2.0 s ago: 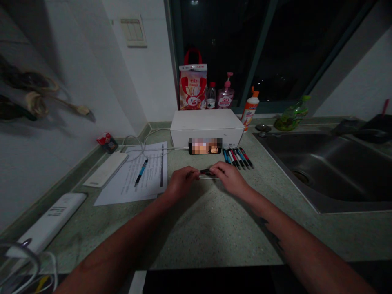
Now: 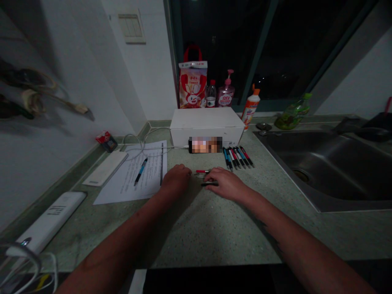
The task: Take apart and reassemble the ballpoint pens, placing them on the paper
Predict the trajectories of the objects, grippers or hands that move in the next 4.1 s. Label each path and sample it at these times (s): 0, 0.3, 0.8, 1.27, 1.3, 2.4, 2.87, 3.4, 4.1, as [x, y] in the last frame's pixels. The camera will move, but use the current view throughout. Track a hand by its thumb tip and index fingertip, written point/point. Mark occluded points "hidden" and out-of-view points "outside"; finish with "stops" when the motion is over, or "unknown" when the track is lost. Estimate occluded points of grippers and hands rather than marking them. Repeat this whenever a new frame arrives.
black pen grip section: [209, 184] [210, 184] [208, 174] [208, 174] [208, 174] [206, 172] [208, 172] [209, 187] [209, 187]
left hand: [188, 175]/[191, 178] [187, 175]/[190, 178] [200, 177]/[202, 176] [201, 175]/[202, 175] [202, 175]/[202, 175] [200, 172]/[199, 172] [199, 172]/[199, 172] [201, 184]/[203, 184] [191, 175]/[193, 179]
right hand: [207, 187]/[204, 183] [208, 187]/[208, 185] [208, 178]/[208, 176] [208, 176]/[208, 174] [208, 176]/[208, 174] [208, 171]/[208, 174] [206, 175]/[206, 172] [209, 175]/[210, 177] [213, 175]/[213, 178]

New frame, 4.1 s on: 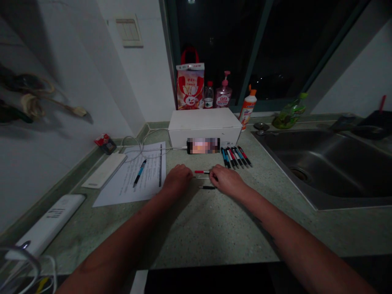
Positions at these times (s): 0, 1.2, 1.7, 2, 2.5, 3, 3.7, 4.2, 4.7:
red ballpoint pen barrel: [203, 172] [205, 172] [205, 175] [208, 170] [212, 171] [210, 172] [214, 167] [214, 167] [207, 172]
black pen grip section: [208, 188] [208, 188] [208, 188] [208, 188] [208, 188] [208, 188] [192, 165] [193, 167] [199, 172]
thin white ink refill: [203, 178] [203, 178] [203, 178] [206, 179] [195, 171] [199, 170] [206, 166] [206, 167] hidden
left hand: [190, 175]/[192, 179] [192, 173]/[193, 176] [196, 173]/[198, 174] [196, 180]/[197, 180] [183, 170]/[184, 173] [194, 171]/[194, 165] [190, 167]/[193, 165] [190, 167]/[194, 167] [195, 172]/[197, 172]
right hand: [212, 175]/[212, 178] [211, 173]/[210, 172] [209, 174]/[207, 174] [211, 171]/[211, 172] [215, 171]/[214, 171] [211, 173]/[209, 172] [213, 168]/[211, 167] [214, 169]/[211, 167] [208, 174]/[203, 172]

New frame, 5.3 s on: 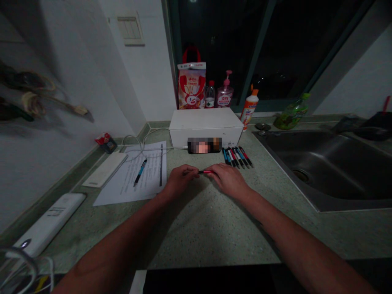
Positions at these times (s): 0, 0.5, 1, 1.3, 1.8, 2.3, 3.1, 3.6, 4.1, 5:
red ballpoint pen barrel: [208, 171] [208, 173] [208, 174] [208, 171] [208, 171] [208, 172] [208, 173] [210, 169] [213, 169] [212, 161]
black pen grip section: [200, 172] [198, 173] [198, 174] [199, 171] [199, 170] [200, 171] [200, 173] [200, 169] [208, 181] [206, 173]
left hand: [197, 171]/[197, 173] [196, 175]/[197, 173] [196, 176]/[198, 174] [198, 173]/[198, 168] [196, 172]/[195, 170] [197, 172]/[195, 171] [195, 170]/[196, 175] [195, 171]/[194, 171] [207, 188]/[204, 188] [203, 182]/[202, 180]
right hand: [208, 174]/[207, 173] [207, 174]/[206, 175] [206, 174]/[206, 176] [207, 172]/[206, 174] [207, 172]/[207, 174] [207, 173]/[207, 174] [206, 174]/[206, 175] [212, 164]/[211, 161] [213, 161]/[218, 155] [206, 169]/[205, 168]

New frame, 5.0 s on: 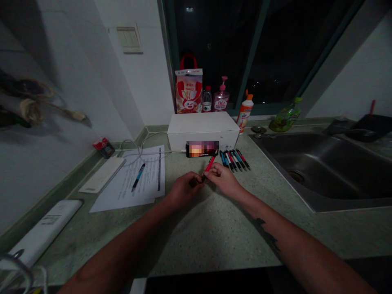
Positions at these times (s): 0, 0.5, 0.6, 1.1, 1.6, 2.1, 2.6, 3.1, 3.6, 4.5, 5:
red ballpoint pen barrel: [210, 164] hidden hidden hidden [242, 158] stops
black pen grip section: [204, 176] hidden hidden hidden hidden [247, 165] stops
blue ballpoint pen barrel: [140, 174] [140, 174] [140, 174] [153, 168] [164, 163] [205, 171] [205, 174] [205, 173] [204, 176] [214, 171] [219, 164]
black pen grip section: [135, 185] [135, 185] [135, 185] [154, 180] [173, 176] [192, 172] [194, 174] [194, 174] [194, 175] [192, 172] [193, 171]
left hand: [201, 185]/[201, 183] [197, 180]/[198, 177] [196, 180]/[198, 176] [153, 164]/[148, 159] [162, 168]/[162, 164] [193, 176]/[195, 173] [193, 174]/[196, 175] [193, 176]/[196, 175] [194, 176]/[197, 176] [189, 169]/[189, 179] [191, 172]/[192, 171]
right hand: [204, 172]/[203, 171] [234, 159]/[236, 156] [233, 159]/[236, 156] [234, 160]/[235, 157] [221, 162]/[219, 160] [209, 171]/[211, 178] [209, 169]/[211, 180] [207, 173]/[208, 174] [206, 175]/[207, 180] [211, 172]/[209, 171] [219, 160]/[217, 158]

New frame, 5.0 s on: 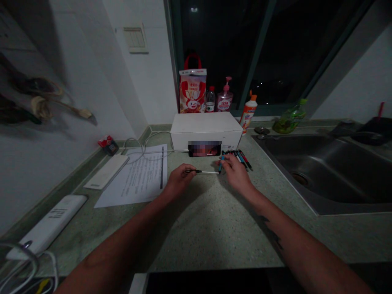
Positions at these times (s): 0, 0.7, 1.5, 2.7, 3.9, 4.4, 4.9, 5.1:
blue ballpoint pen barrel: [221, 164] [205, 176] [209, 176] [204, 173] stops
black pen grip section: [195, 171] [203, 190] [203, 190] [199, 180] [189, 177] [199, 176] [203, 177] [205, 173]
thin white ink refill: [210, 172] [216, 193] [216, 193] [207, 180] [207, 183] [206, 182] stops
left hand: [194, 172]/[195, 170] [201, 182]/[203, 176] [197, 180]/[200, 178] [198, 182]/[199, 181] [192, 176]/[193, 178] [199, 180]/[196, 173] [201, 178]/[200, 175] [198, 175]/[199, 175]
right hand: [222, 161]/[219, 158] [206, 177]/[201, 176] [211, 177]/[210, 171] [206, 181]/[207, 181] [213, 182]/[211, 184] [206, 180]/[201, 173] [208, 175]/[206, 177] [210, 171]/[210, 177]

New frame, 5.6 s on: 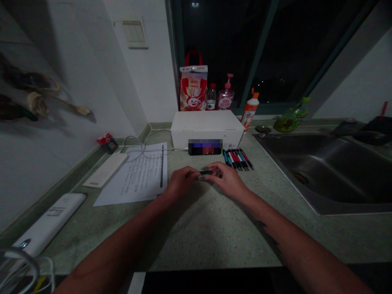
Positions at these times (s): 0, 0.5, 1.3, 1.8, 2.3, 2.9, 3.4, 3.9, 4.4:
black pen grip section: [206, 172] [207, 176] [209, 184] [209, 186] [209, 176] [209, 176] [206, 177] [208, 174] [208, 173]
left hand: [197, 173]/[198, 179] [200, 176]/[200, 177] [188, 177]/[193, 178] [190, 177]/[193, 179] [200, 176]/[199, 176] [201, 176]/[201, 176] [203, 178]/[201, 177] [201, 175]/[200, 175] [201, 175]/[199, 175]
right hand: [207, 175]/[207, 170] [205, 178]/[203, 173] [207, 188]/[204, 185] [207, 189]/[207, 187] [207, 178]/[209, 176] [208, 179]/[208, 177] [207, 175]/[204, 176] stops

